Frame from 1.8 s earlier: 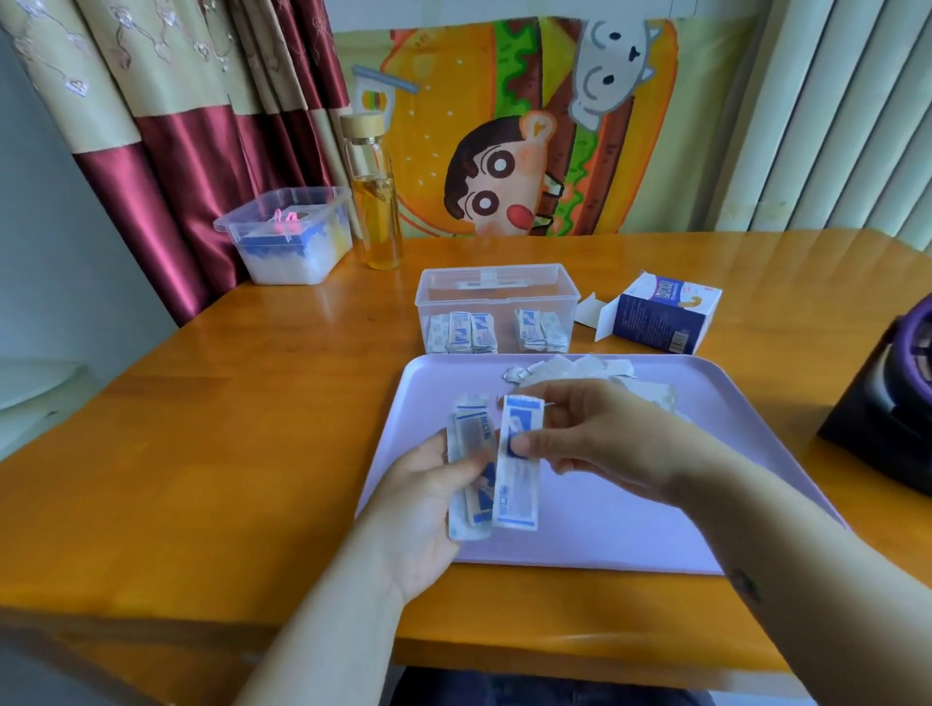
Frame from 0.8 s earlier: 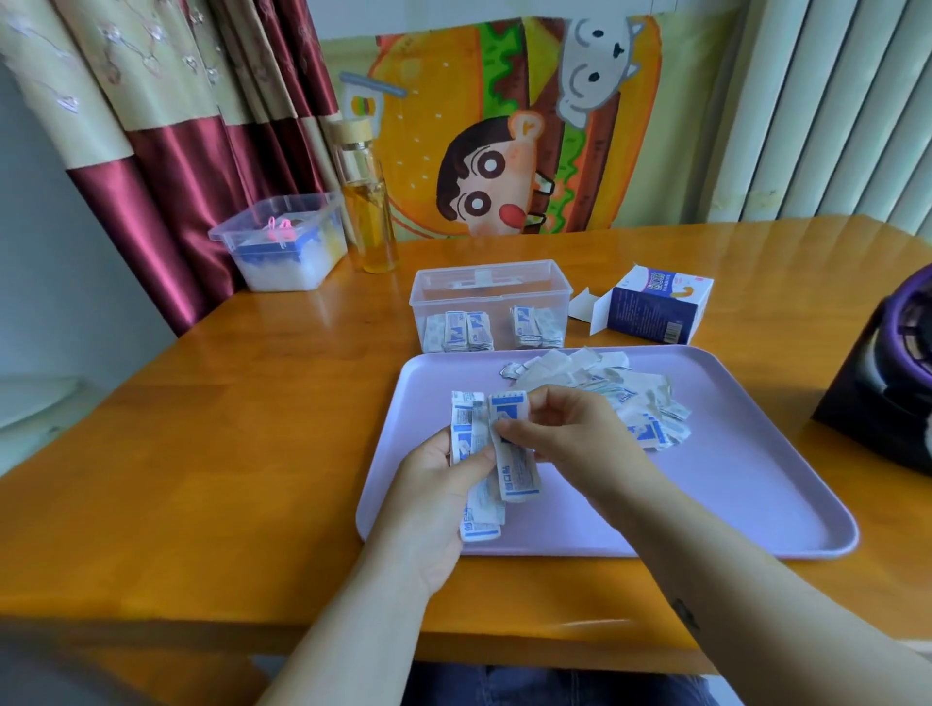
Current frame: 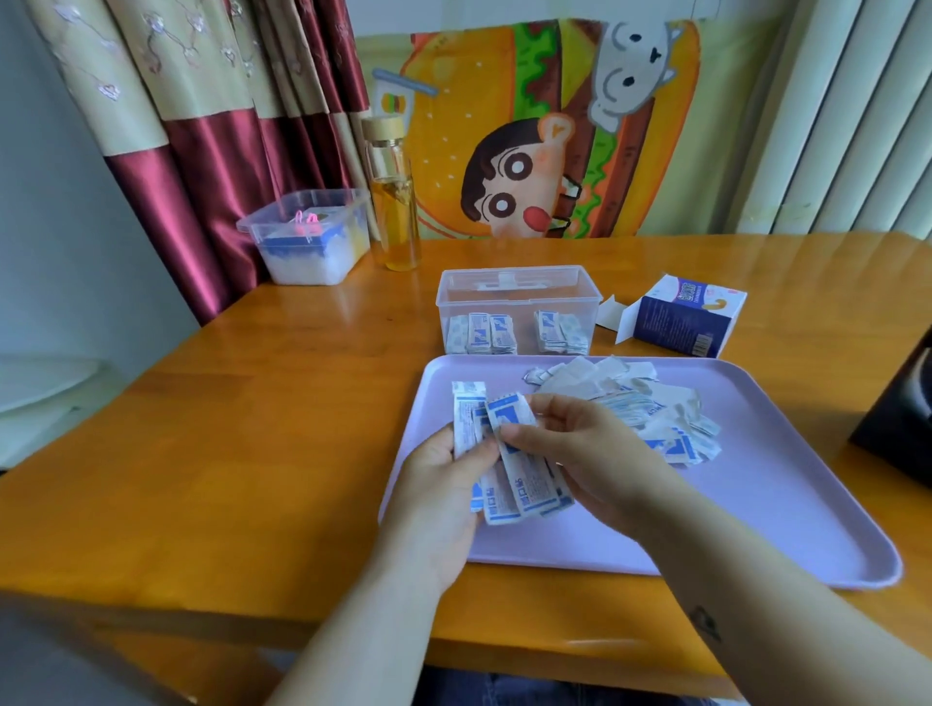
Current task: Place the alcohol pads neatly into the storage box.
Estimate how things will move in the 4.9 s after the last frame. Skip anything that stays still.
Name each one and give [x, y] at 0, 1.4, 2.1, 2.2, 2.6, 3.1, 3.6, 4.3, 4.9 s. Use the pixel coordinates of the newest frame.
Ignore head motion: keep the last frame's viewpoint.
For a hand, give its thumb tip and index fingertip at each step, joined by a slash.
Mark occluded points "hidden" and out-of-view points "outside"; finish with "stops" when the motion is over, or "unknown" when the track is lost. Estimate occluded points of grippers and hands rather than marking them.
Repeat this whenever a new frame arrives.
stack of blue-and-white pads: [502, 459] [625, 426] [634, 509] [644, 511] [636, 517] [534, 460] [531, 458] [586, 509] [580, 501]
blue-and-white pad packet: hidden hidden [649, 447] [649, 447] [649, 447] [642, 449] [674, 452] [597, 466] hidden
left hand: [498, 431]/[513, 409] [527, 451]/[506, 409] [597, 486]/[617, 471] [605, 492]/[623, 471] [637, 516]/[626, 515] [556, 440]/[593, 433] [550, 427]/[581, 419] [626, 492]/[645, 475] [615, 493]/[630, 494]
right hand: [492, 435]/[491, 422] [609, 395]/[592, 392] [635, 517]/[626, 491] [652, 514]/[642, 493] [629, 511]/[621, 510] [650, 458]/[655, 415] [689, 459]/[710, 459] [599, 457]/[588, 404] [562, 587]/[527, 411]

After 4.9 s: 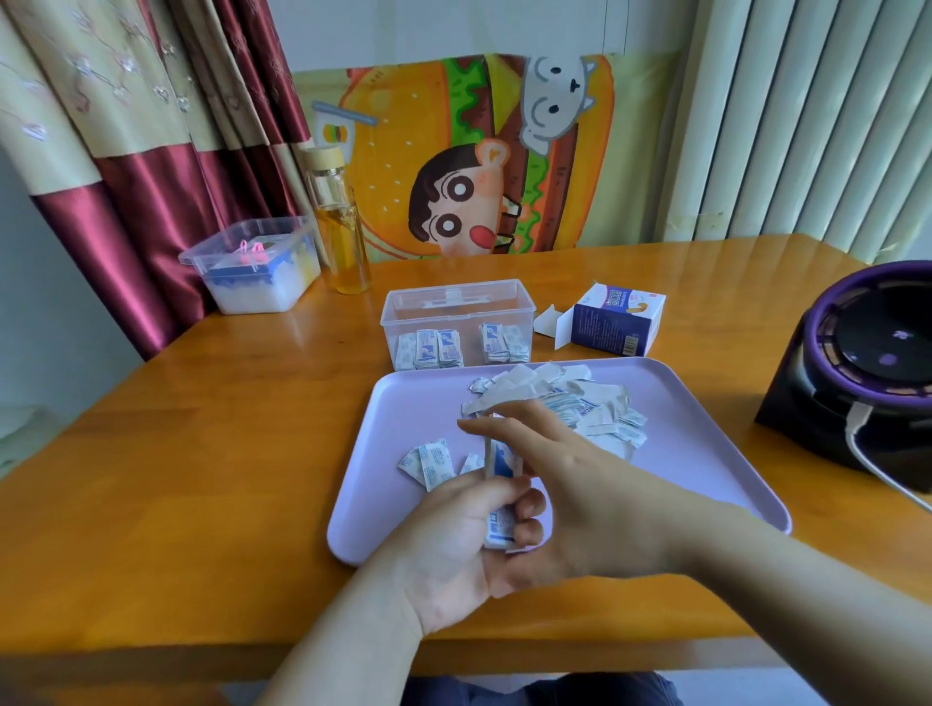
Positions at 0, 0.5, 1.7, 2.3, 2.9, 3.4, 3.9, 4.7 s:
stack of blue-and-white pads: [501, 492] [479, 382] [466, 319] [467, 329] [470, 344] stops
small bunch of pale patterned pads: [435, 466] [435, 466] [435, 466] [435, 466] [435, 466] [435, 466] [435, 466] [461, 480]
left hand: [538, 483]/[547, 482] [503, 405]/[514, 408] [461, 344]/[459, 345] [455, 340]/[454, 349] [459, 337]/[458, 343] [450, 304]/[454, 321] [433, 441]/[413, 421] [476, 488]/[472, 452]
right hand: [490, 573]/[452, 415] [495, 376]/[499, 369] [471, 320]/[473, 318] [476, 325]/[473, 322] [473, 323]/[471, 316] [465, 299]/[463, 310] [463, 458]/[453, 423] [458, 492]/[470, 455]

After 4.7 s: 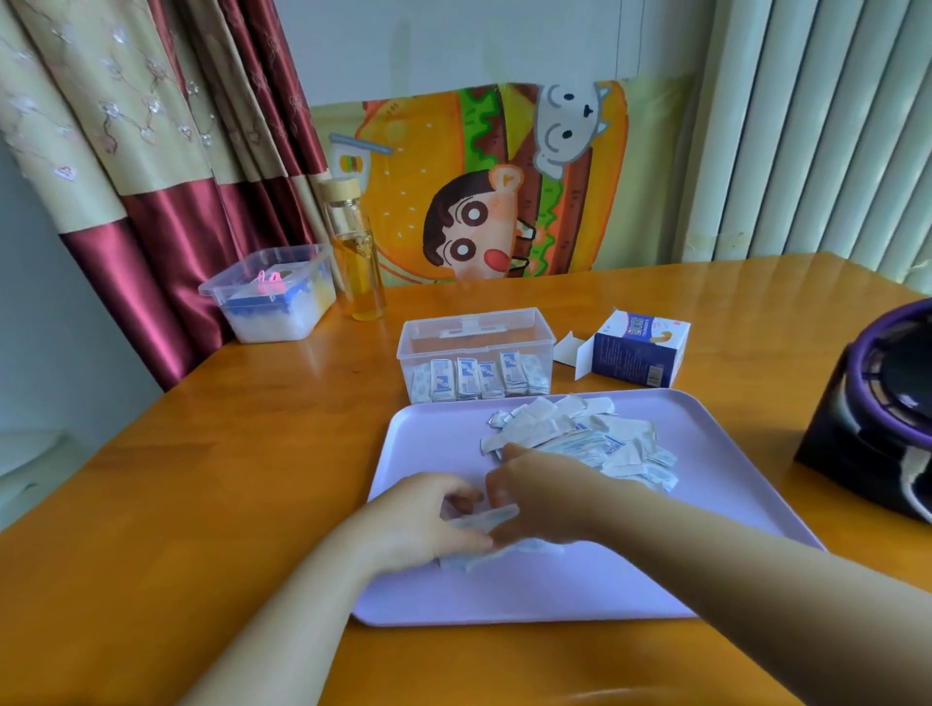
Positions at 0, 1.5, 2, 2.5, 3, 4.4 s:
small bunch of pale patterned pads: [484, 527] [407, 467] [412, 469] [454, 487] [444, 481] [435, 500]
stack of blue-and-white pads: hidden [529, 433] [516, 411] [498, 464] [496, 464] [483, 510]
left hand: [500, 534]/[494, 493] [429, 428]/[449, 422] [430, 421]/[442, 415] [495, 450]/[507, 434] [485, 443]/[501, 433] [461, 521]/[450, 503]
right hand: [480, 537]/[491, 495] [543, 439]/[527, 424] [509, 430]/[521, 438] [496, 460]/[474, 471] [487, 467]/[476, 474] [509, 501]/[494, 484]

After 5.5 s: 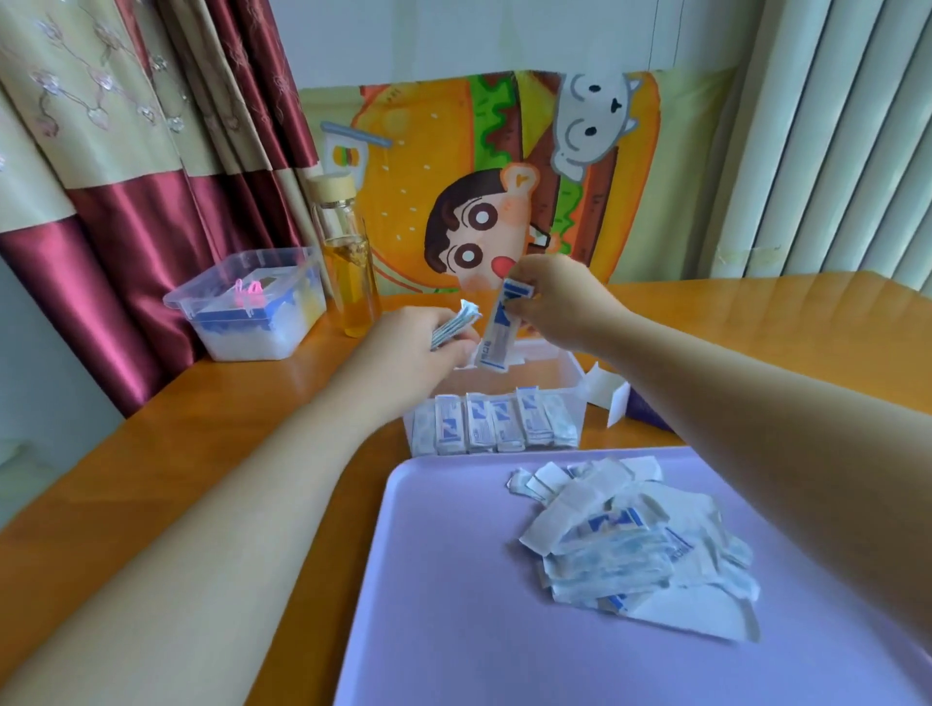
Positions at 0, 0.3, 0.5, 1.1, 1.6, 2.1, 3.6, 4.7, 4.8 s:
small bunch of pale patterned pads: [454, 325] [478, 340] [484, 350] [487, 365] [479, 372] [510, 378] [432, 422] [428, 429] [428, 429]
stack of blue-and-white pads: [502, 326] [499, 363] [502, 381] [501, 408] [505, 419] stops
left hand: [477, 335]/[483, 342] [470, 354]/[475, 376] [476, 364]/[485, 382] [478, 380]/[487, 397] [527, 367]/[538, 382] [502, 381]/[532, 379] [396, 413]/[409, 382] [572, 527]/[567, 509] [576, 529]/[563, 512]
right hand: [509, 298]/[502, 286] [504, 351]/[504, 356] [501, 372]/[502, 376] [498, 388]/[505, 376] [494, 348]/[487, 348] [520, 361]/[522, 350] [429, 394]/[432, 381] [632, 600]/[602, 568] [634, 586]/[613, 576]

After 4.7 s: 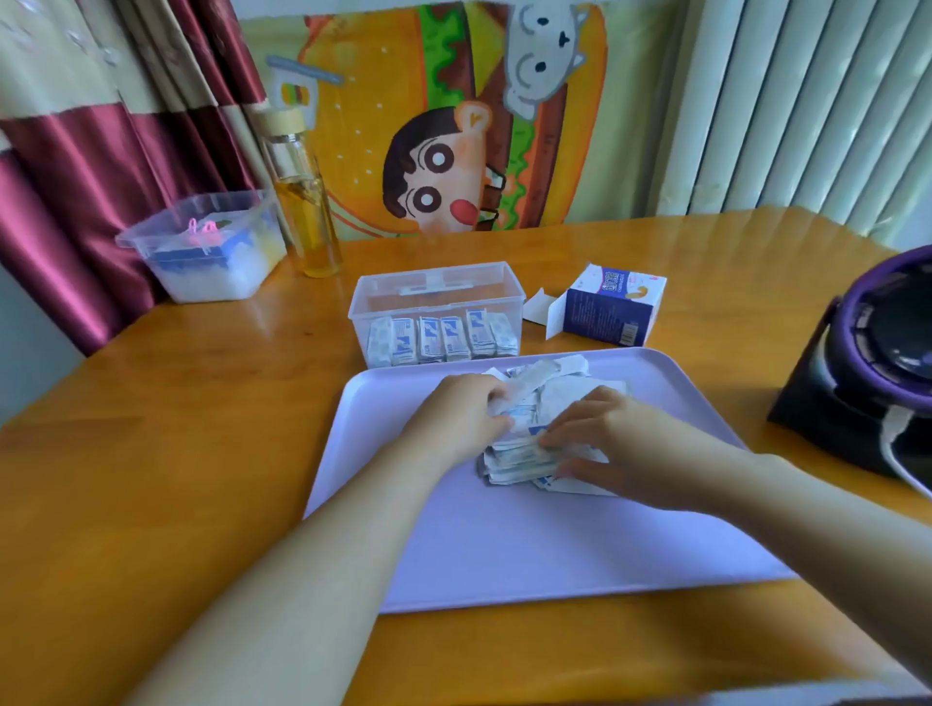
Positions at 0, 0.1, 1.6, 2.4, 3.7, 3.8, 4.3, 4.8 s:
thick stack of blue-and-white pads: [521, 426] [524, 430] [421, 409] [433, 418] [461, 443] [458, 442] [434, 429] [426, 495]
left hand: [508, 417]/[505, 406] [512, 419]/[502, 409] [435, 402]/[435, 380] [434, 403]/[447, 381] [446, 415]/[479, 401] [452, 418]/[481, 401] [406, 408]/[465, 396] [377, 452]/[394, 410]
right hand: [550, 462]/[529, 443] [551, 450]/[537, 448] [504, 347]/[510, 365] [443, 386]/[446, 426] [456, 396]/[431, 415] [451, 395]/[432, 418] [428, 425]/[422, 436] [395, 507]/[395, 473]

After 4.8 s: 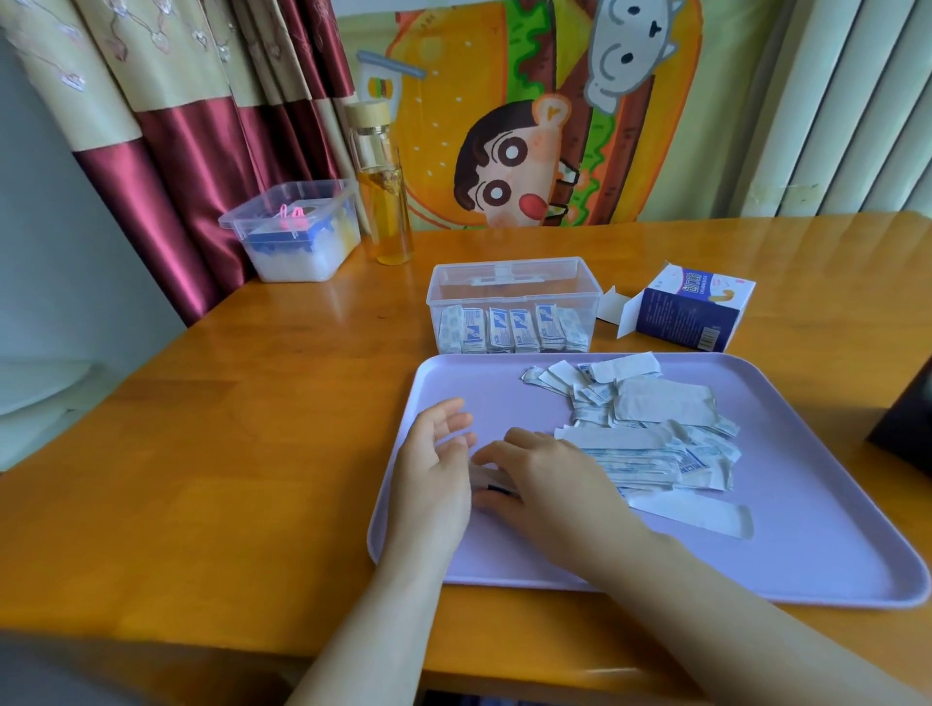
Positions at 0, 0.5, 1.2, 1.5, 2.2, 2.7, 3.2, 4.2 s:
thick stack of blue-and-white pads: [492, 479] [501, 484] [494, 226] [494, 234] [476, 307] [476, 318] [473, 328] [473, 328]
left hand: [451, 432]/[471, 394] [477, 435]/[508, 407] [482, 239]/[500, 250] [459, 228]/[474, 231] [445, 284]/[464, 317] [437, 290]/[465, 320] [478, 243]/[508, 258] [611, 465]/[597, 458]
right hand: [467, 486]/[467, 454] [475, 473]/[489, 454] [492, 230]/[489, 227] [497, 232]/[496, 232] [469, 316]/[480, 313] [476, 312]/[483, 305] [531, 249]/[530, 250] [650, 475]/[652, 481]

